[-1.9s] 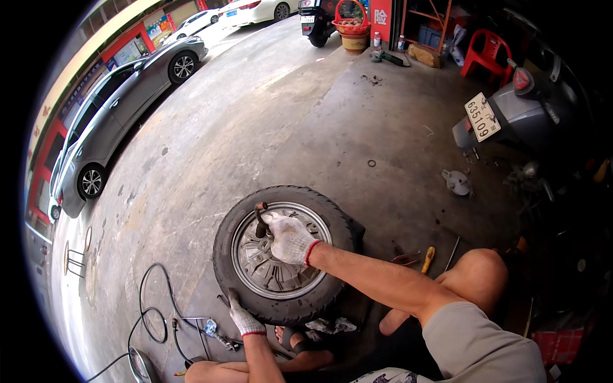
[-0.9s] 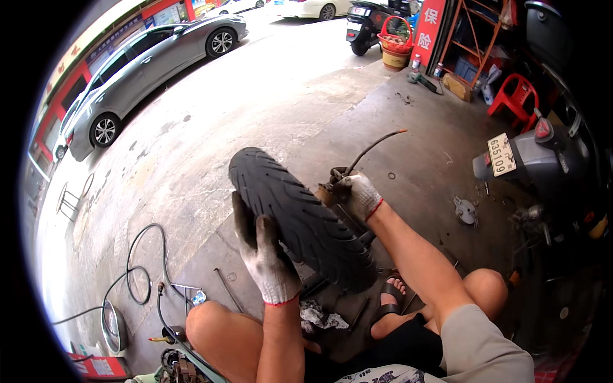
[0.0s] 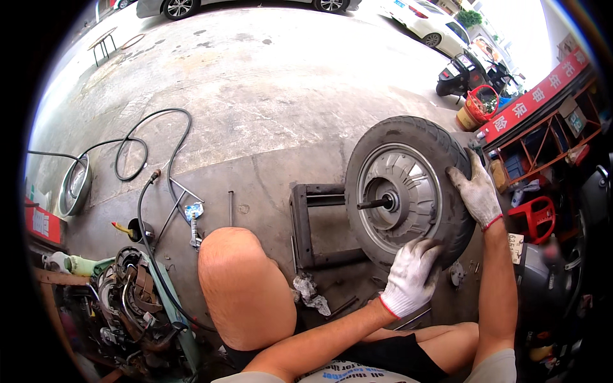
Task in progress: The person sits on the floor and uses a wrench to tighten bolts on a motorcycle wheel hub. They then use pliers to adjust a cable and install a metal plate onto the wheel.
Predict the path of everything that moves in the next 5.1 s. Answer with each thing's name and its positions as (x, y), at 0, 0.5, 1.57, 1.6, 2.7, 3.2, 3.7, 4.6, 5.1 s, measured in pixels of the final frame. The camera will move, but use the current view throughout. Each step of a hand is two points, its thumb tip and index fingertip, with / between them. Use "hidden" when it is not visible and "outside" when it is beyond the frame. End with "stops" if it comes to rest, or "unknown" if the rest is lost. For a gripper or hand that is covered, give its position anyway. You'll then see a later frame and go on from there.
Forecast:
scooter wheel with black tire and hub motor: (410, 196) (413, 199) (419, 203) stops
dirty white rag: (310, 294) (310, 294) (322, 291) (322, 293) (348, 195) (368, 181) (361, 209) (376, 221) (374, 217)
left hand: (435, 270)/(440, 245) (352, 302)/(350, 299) (313, 291)/(306, 289) (315, 292)/(308, 289) (343, 194)/(338, 183) (385, 202)/(384, 194) (372, 192)/(379, 197) (377, 211)/(372, 200) (373, 207)/(368, 202)

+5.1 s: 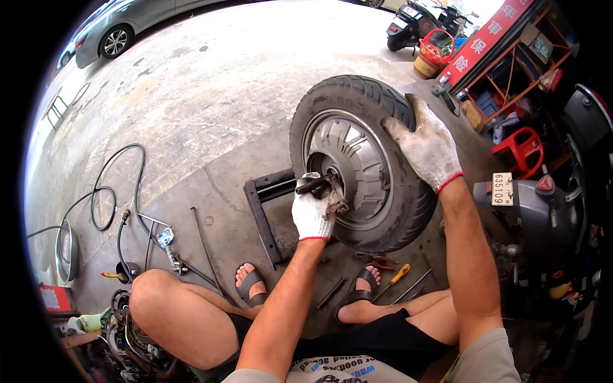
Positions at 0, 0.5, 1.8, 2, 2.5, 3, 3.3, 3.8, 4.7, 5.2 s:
dirty white rag: (328, 195) (299, 181) (334, 180) (328, 172) (286, 179) (309, 177) (310, 177) (308, 172) (311, 182) (333, 229)
left hand: (324, 185)/(317, 181) (317, 194)/(308, 185) (329, 167)/(326, 169) (332, 174)/(328, 169) (280, 170)/(276, 172) (310, 183)/(300, 170) (309, 179)/(298, 174) (308, 186)/(311, 167) (311, 192)/(305, 182) (333, 187)/(340, 186)

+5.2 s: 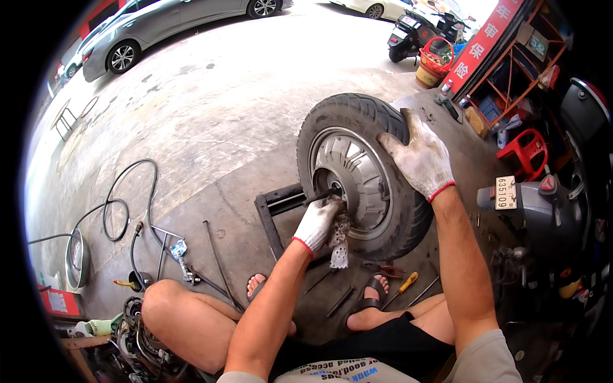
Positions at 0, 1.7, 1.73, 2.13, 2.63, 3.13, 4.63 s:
dirty white rag: (339, 239) (298, 225) (292, 217) (313, 196) (329, 192) (335, 210) (364, 293)
left hand: (337, 199)/(344, 199) (282, 200)/(289, 196) (272, 198)/(279, 193) (315, 172)/(319, 179) (317, 163)/(328, 162) (340, 214)/(342, 203) (358, 273)/(359, 277)

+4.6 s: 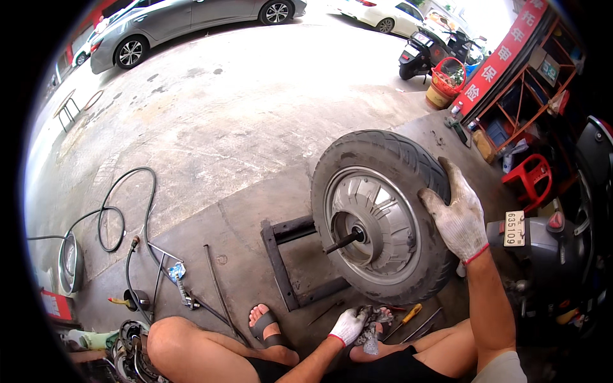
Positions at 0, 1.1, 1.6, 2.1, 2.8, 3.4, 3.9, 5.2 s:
scooter wheel with black tire and hub motor: (385, 217) (385, 201) (381, 202) (403, 224) (378, 242) (387, 240) (451, 275) (469, 269)
dirty white rag: (371, 327) (368, 341) (372, 332) (367, 319) (305, 299) hidden hidden hidden
left hand: (367, 308)/(366, 311) (366, 322)/(371, 316) (369, 316)/(372, 310) (371, 295)/(370, 290) (355, 227)/(335, 198) (360, 235)/(349, 214) (432, 245)/(425, 224) (453, 300)/(472, 261)
right hand: (426, 193)/(446, 162) (436, 205)/(451, 165) (426, 208)/(444, 164) (413, 194)/(433, 168) (396, 237)/(393, 224) (405, 241)/(405, 225) (484, 269)/(477, 256) (477, 255)/(465, 268)

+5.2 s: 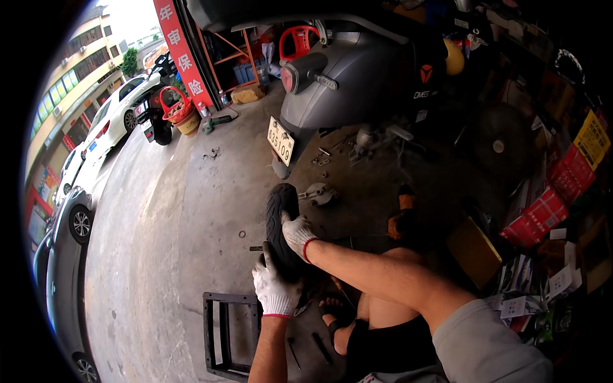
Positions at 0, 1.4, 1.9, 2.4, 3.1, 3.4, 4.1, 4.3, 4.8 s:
scooter wheel with black tire and hub motor: (284, 233) (274, 241) (302, 217) (323, 184) (321, 177) (323, 173) (314, 184) (317, 179) (322, 172)
dirty white rag: hidden hidden (280, 211) (285, 203) (291, 193) (292, 188) hidden hidden hidden
round metal drum brake plate: (319, 194) (343, 204) (396, 233) (381, 300) (383, 291) stops
left hand: (301, 274)/(262, 243) (271, 282)/(239, 260) (302, 246)/(283, 218) (328, 183)/(314, 170) (329, 166)/(313, 156) (333, 157)/(319, 147) (291, 249)/(288, 238) (301, 259)/(297, 250) (306, 298)/(301, 292)
right hand: (280, 212)/(297, 221) (357, 202)/(356, 196) (412, 244)/(398, 229) (396, 300)/(398, 286) (331, 258)/(337, 233) (303, 227)/(315, 208) (316, 167)/(326, 165) (325, 149)/(335, 159) (331, 145)/(340, 152)

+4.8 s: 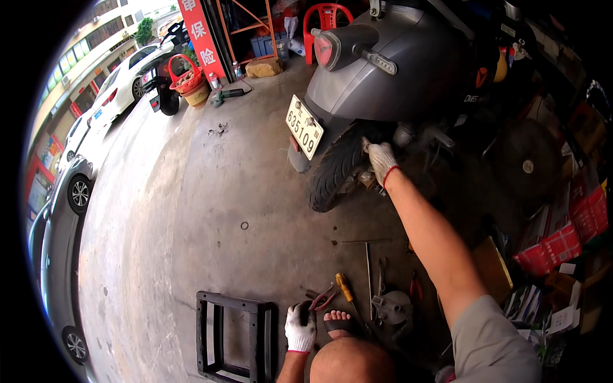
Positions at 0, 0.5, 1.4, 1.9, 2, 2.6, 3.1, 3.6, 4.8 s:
scooter wheel with black tire and hub motor: (345, 167) (350, 161) (356, 161) stops
dirty white rag: hidden hidden hidden hidden hidden (291, 359) (289, 382) outside outside
round metal drum brake plate: (394, 308) (394, 308) (391, 306) (390, 294) (385, 287) (291, 321) (269, 357) outside outside
black rectangular frame stand: (236, 337) (236, 337) (236, 337) (236, 337) (236, 337) (236, 337) (236, 337) (236, 337) (192, 344)
left hand: (312, 311)/(308, 304) (309, 332)/(305, 323) (287, 342)/(289, 339) (287, 348)/(288, 343) (288, 346)/(288, 340) (275, 338)/(272, 325) (263, 371)/(260, 365) outside outside
right hand: (361, 138)/(369, 146) (379, 123)/(388, 132) (402, 315)/(414, 298) (405, 295)/(399, 290) (396, 292)/(385, 292) (291, 315)/(286, 322) (284, 337)/(282, 343) (273, 317)/(267, 309) (218, 363)/(213, 353)

